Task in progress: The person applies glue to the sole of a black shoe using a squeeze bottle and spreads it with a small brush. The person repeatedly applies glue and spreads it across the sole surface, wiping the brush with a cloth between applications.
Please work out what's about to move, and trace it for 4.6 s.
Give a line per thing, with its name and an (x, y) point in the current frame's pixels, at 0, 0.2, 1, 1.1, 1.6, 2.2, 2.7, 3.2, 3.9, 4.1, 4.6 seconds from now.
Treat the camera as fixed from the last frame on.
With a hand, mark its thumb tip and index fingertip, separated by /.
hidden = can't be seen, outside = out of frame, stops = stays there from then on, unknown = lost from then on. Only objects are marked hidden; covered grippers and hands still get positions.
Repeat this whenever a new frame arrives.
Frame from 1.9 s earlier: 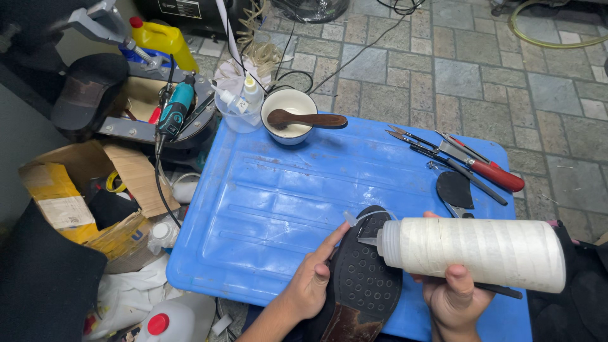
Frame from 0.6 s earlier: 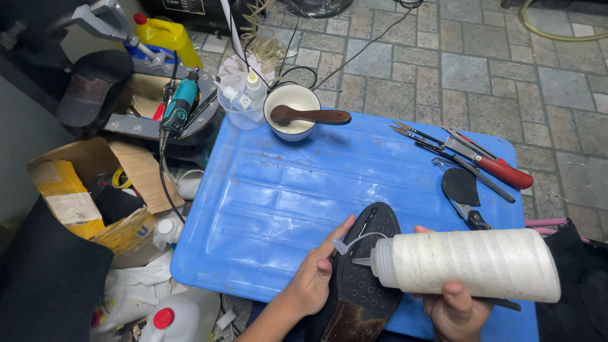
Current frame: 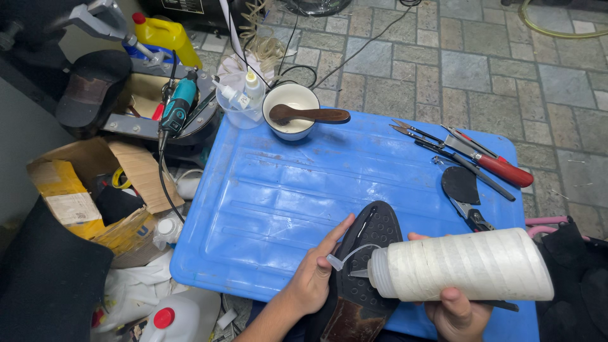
black leather shoe: (355, 292) (355, 291) (351, 291) (346, 291) (328, 296) (335, 297) (340, 299) stops
white glue squeeze bottle: (461, 267) (459, 268) (476, 242) (463, 233) (451, 187) (459, 188) stops
flat black glue brush: (482, 301) (481, 302) (463, 276) (457, 267) (435, 234) (443, 261) (432, 263) (412, 277) (419, 257) (419, 262) (417, 249)
left hand: (323, 259)/(349, 216) (323, 258)/(350, 217) (324, 257)/(348, 216) (319, 255)/(344, 216) (313, 252)/(335, 216) (319, 268)/(337, 219) (327, 279)/(339, 232) (334, 274)/(342, 235) stops
right hand: (448, 285)/(450, 238) (445, 286)/(447, 239) (504, 255)/(462, 233) (500, 240)/(460, 223) (474, 190)/(427, 181) (486, 238)/(438, 237) (416, 255)/(427, 242) (396, 263)/(404, 249) (402, 247)/(410, 235) (404, 251)/(408, 241) (401, 241)/(406, 230)

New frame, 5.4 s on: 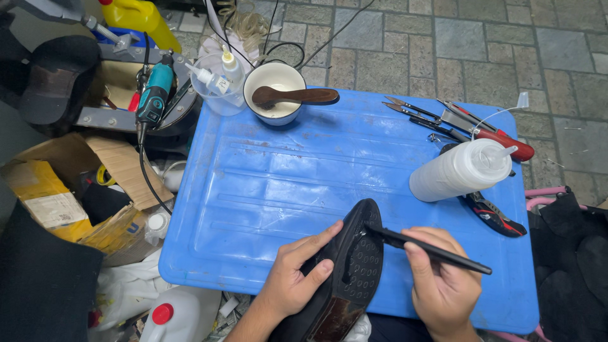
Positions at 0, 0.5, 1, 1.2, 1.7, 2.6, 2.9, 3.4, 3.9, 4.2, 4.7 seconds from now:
black leather shoe: (338, 289) (338, 288) (337, 285) (337, 286) (338, 285) (336, 284) (337, 280) (334, 265) stops
flat black glue brush: (427, 249) (416, 254) (415, 256) (417, 248) (414, 241) (403, 249) (417, 254) (415, 229) (406, 236) (395, 252) (399, 244)
left hand: (333, 262)/(338, 223) (333, 261)/(337, 223) (332, 258)/(336, 221) (333, 258)/(337, 221) (333, 258)/(337, 221) (332, 255)/(336, 219) (334, 250)/(337, 215) (332, 233)/(335, 201) stops
right hand: (406, 242)/(408, 233) (397, 245)/(400, 232) (398, 252)/(397, 240) (399, 242)/(402, 232) (397, 237)/(400, 224) (386, 243)/(390, 230) (395, 245)/(398, 234) (398, 228)/(397, 219) (386, 231)/(388, 219) (377, 248)/(378, 235) (382, 241)/(382, 229)

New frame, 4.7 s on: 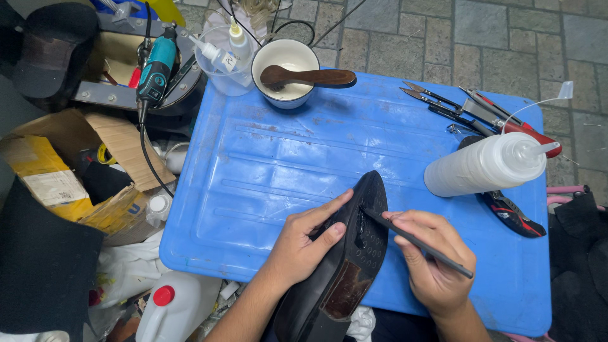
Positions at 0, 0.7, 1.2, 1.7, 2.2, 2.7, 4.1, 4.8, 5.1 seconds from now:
black leather shoe: (342, 258) (343, 259) (333, 252) (331, 251) stops
flat black glue brush: (416, 241) (418, 268) (430, 246) (423, 242) (402, 264) (399, 265) (394, 270) stops
left hand: (344, 226)/(348, 193) (344, 227)/(348, 194) (344, 215)/(353, 185) (342, 213)/(352, 187) stops
right hand: (398, 238)/(399, 225) (392, 258)/(394, 240) (406, 241)/(407, 228) (404, 238)/(403, 226) (377, 251)/(381, 235) (376, 258)/(379, 243) (374, 266)/(374, 250) (383, 274)/(374, 259) (382, 272)/(373, 261)

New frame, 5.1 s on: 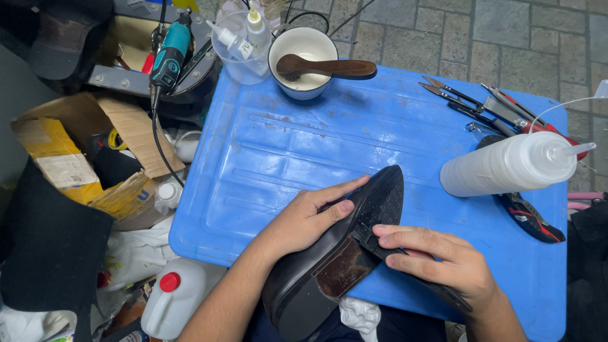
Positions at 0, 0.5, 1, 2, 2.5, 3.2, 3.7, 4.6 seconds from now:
flat black glue brush: (410, 269) (413, 268) (414, 267) (413, 267) (426, 252) (440, 260) (428, 270) (429, 272)
right hand: (397, 269)/(389, 257) (396, 269)/(390, 257) (399, 263)/(391, 255) (397, 266)/(391, 255) (409, 247)/(407, 235) (416, 249)/(415, 238) (405, 253)/(406, 239) (410, 260)/(411, 245)

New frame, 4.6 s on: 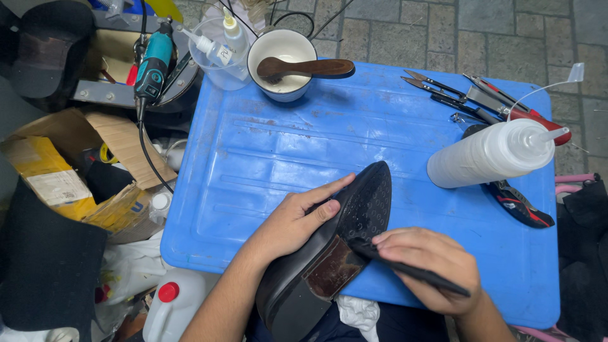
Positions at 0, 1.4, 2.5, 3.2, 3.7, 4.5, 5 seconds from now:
black leather shoe: (333, 240) (334, 241) (332, 242) (330, 240) (326, 242) (320, 199) (318, 198)
flat black glue brush: (409, 268) (418, 210) (402, 268) (426, 246) (395, 253) (468, 231) (456, 206)
left hand: (340, 204)/(351, 178) (341, 204)/(351, 179) (341, 206)/(352, 179) (333, 220)/(337, 188) (310, 307)/(301, 225) (321, 244)/(305, 176) (317, 242)/(304, 174)
right hand: (391, 257)/(390, 242) (403, 211)/(403, 194) (402, 270)/(386, 251) (417, 246)/(404, 234) (395, 252)/(381, 234) (510, 213)/(468, 192) (517, 167)/(445, 144)

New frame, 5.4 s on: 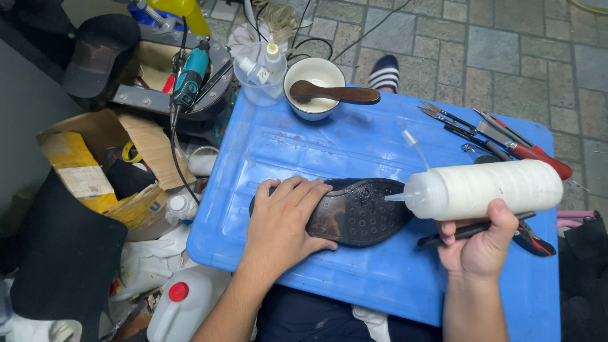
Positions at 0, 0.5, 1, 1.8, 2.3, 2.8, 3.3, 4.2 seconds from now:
white glue squeeze bottle: (483, 189) (459, 193) (452, 192) (449, 197) (446, 202) (445, 210) (451, 217) (480, 182)
flat black glue brush: (475, 228) (460, 229) (456, 227) (457, 232) (455, 236) (455, 245) (457, 253) (456, 232)
right hand: (502, 200)/(465, 188) (449, 205)/(451, 184) (442, 204)/(441, 188) (439, 207)/(440, 193) (437, 214)/(438, 198) (437, 222)/(436, 207) (445, 229)/(443, 213) (503, 186)/(428, 181)

